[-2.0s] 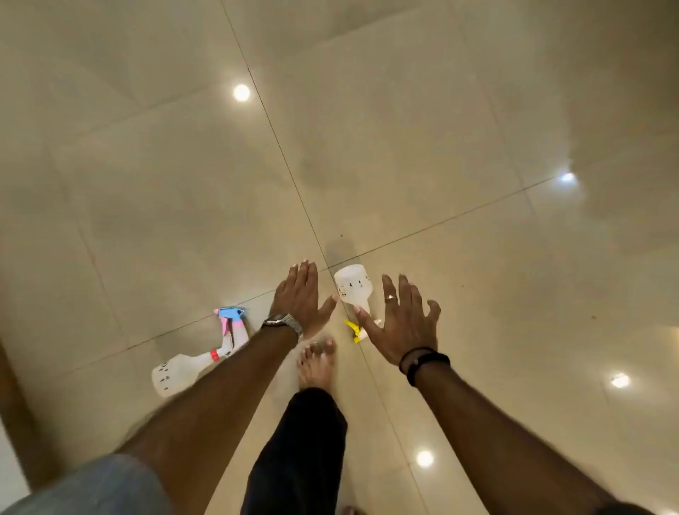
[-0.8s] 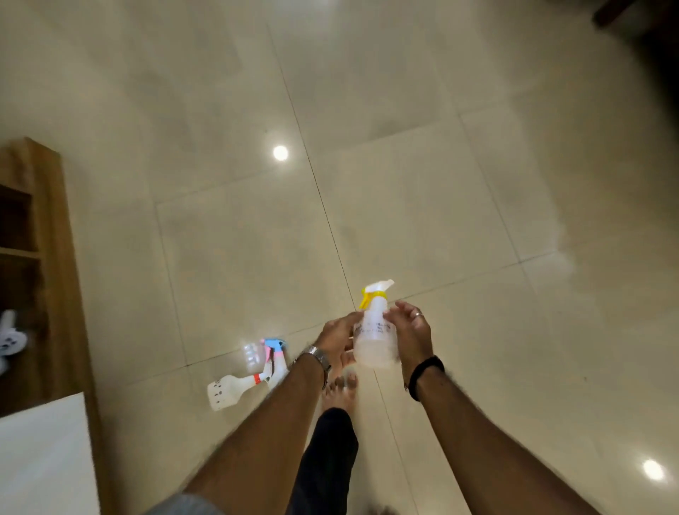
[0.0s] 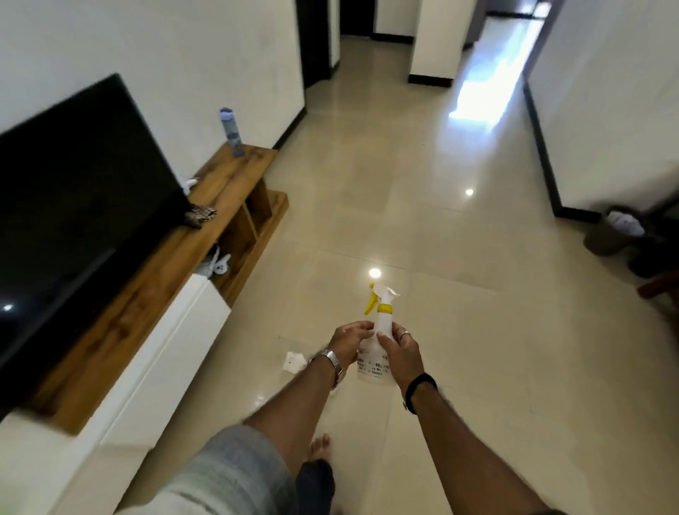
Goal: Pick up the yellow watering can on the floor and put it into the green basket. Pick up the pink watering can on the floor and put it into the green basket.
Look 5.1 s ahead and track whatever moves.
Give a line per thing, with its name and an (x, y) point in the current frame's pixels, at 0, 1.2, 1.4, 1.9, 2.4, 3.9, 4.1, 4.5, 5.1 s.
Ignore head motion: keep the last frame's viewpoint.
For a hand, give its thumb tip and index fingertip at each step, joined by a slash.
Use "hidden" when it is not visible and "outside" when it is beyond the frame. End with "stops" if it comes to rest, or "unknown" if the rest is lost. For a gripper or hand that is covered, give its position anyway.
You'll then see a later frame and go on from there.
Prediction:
spray bottle with yellow trigger: (377, 342) outside outside outside outside hidden hidden hidden hidden
left hand: (373, 337)/(380, 328) outside outside outside outside (249, 397)/(245, 391) (281, 377)/(277, 370) (305, 369)/(300, 364) (324, 365)/(321, 369)
right hand: (380, 337)/(381, 327) outside outside outside outside (285, 404)/(305, 389) (310, 389)/(329, 378) (334, 374)/(349, 367) (332, 364)/(340, 371)

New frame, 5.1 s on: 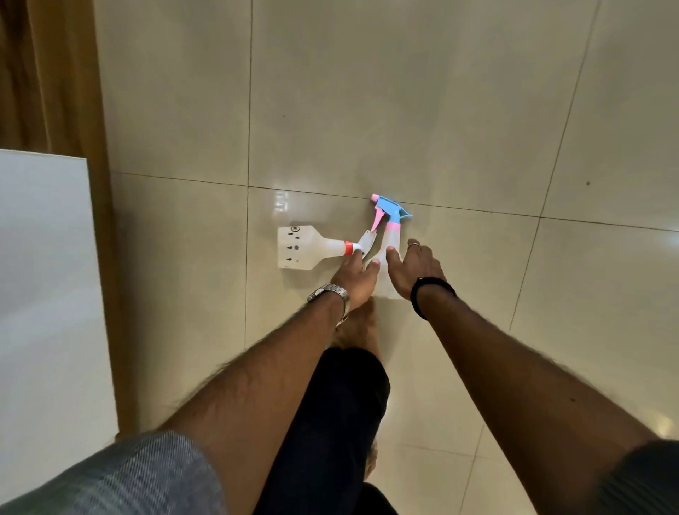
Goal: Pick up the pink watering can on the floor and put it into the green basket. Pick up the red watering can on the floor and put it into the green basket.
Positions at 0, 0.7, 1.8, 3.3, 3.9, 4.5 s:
spray bottle with pink and blue head: (389, 255) (429, 269) outside outside stops
left hand: (376, 257)/(367, 253) (406, 287)/(420, 276) outside outside outside outside
right hand: (393, 246)/(411, 246) (419, 284)/(428, 273) outside outside outside outside

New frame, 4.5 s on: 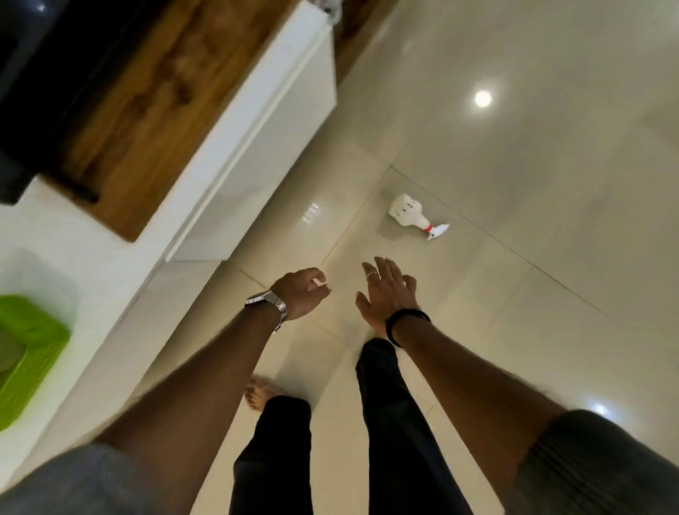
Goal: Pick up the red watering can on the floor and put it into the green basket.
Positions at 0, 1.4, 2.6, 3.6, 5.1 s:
spray bottle with red collar and white head: (413, 214) (418, 216) (409, 196) outside outside
left hand: (331, 285)/(326, 284) (418, 204)/(412, 199) (399, 206)/(390, 183) outside (31, 489)/(37, 484)
right hand: (360, 291)/(367, 263) (424, 211)/(413, 215) (402, 190)/(406, 189) outside (122, 386)/(116, 348)

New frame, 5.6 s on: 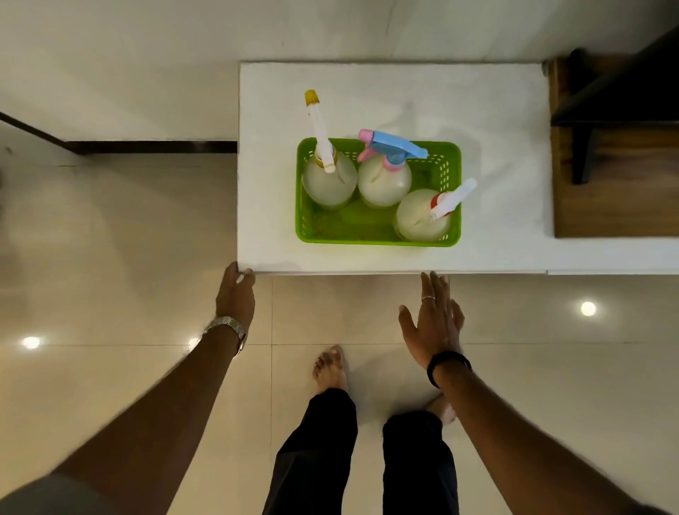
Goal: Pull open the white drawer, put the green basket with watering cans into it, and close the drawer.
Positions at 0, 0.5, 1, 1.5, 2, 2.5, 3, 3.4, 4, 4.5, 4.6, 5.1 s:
spray bottle with yellow trigger: (328, 172) (328, 172) (328, 172) (328, 172) (328, 172) (328, 172) (328, 172) (328, 178) (322, 289) (312, 363) (312, 366) (315, 374)
spray bottle with pink and blue head: (385, 175) (385, 175) (385, 175) (385, 175) (385, 175) (385, 175) (385, 175) (385, 181) (380, 287) (352, 336) (350, 342) (347, 354)
spray bottle with red collar and white head: (428, 213) (428, 213) (428, 213) (428, 213) (428, 213) (428, 213) (428, 213) (425, 220) (424, 327) (389, 362) (383, 368) (374, 378)
green plastic basket: (378, 194) (378, 194) (378, 194) (378, 194) (378, 194) (378, 194) (372, 197) (375, 200) (372, 300) (351, 348) (348, 354) (346, 366)
white drawer: (393, 274) (397, 282) (393, 314) (395, 349) (391, 369) (388, 375) stops
left hand: (250, 271)/(252, 265) (357, 333)/(340, 287) (355, 399)/(339, 349) (366, 462)/(339, 411) (357, 478)/(336, 437) (291, 272)/(283, 260) (276, 195)/(304, 209) (286, 191)/(302, 203) (273, 326)/(295, 314) (280, 356)/(301, 364) (289, 354)/(305, 360) (312, 365)/(299, 369)
right hand: (405, 307)/(427, 275) (393, 316)/(414, 283) (400, 389)/(412, 345) (401, 458)/(417, 408) (390, 478)/(414, 433) (441, 285)/(455, 260) (459, 200)/(442, 204) (461, 199)/(444, 201) (457, 318)/(445, 301) (413, 347)/(399, 345) (407, 353)/(394, 355) (400, 360)/(388, 360)

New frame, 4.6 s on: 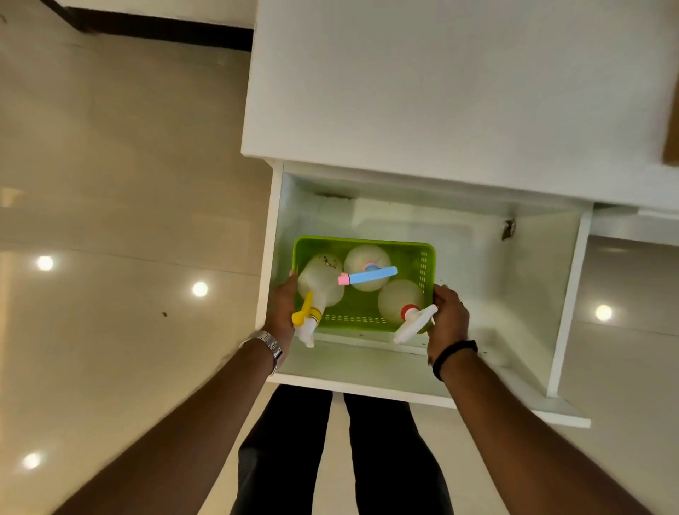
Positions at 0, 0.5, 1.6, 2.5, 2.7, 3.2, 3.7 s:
spray bottle with yellow trigger: (318, 290) (320, 306) (319, 305) (317, 295) (317, 295) (325, 232) (332, 181)
spray bottle with pink and blue head: (368, 269) (360, 288) (361, 289) (361, 289) (361, 289) (369, 226) hidden
spray bottle with red collar and white head: (403, 304) (387, 320) (387, 322) (387, 322) (387, 322) (397, 258) (406, 191)
green plastic basket: (363, 285) (356, 303) (354, 304) (354, 304) (354, 304) (363, 239) (364, 187)
white drawer: (422, 292) (422, 292) (422, 292) (422, 292) (425, 290) (432, 253) (443, 194)
left hand: (294, 272)/(312, 283) (317, 293)/(301, 299) (313, 311)/(307, 318) (235, 360)/(282, 360) (230, 336)/(285, 343) (232, 257)/(290, 270) (230, 160)/(289, 193)
right hand: (434, 293)/(419, 291) (420, 305)/(405, 306) (431, 322)/(418, 323) (503, 401)/(459, 379) (520, 389)/(473, 364) (551, 326)/(489, 326) (569, 191)/(519, 215)

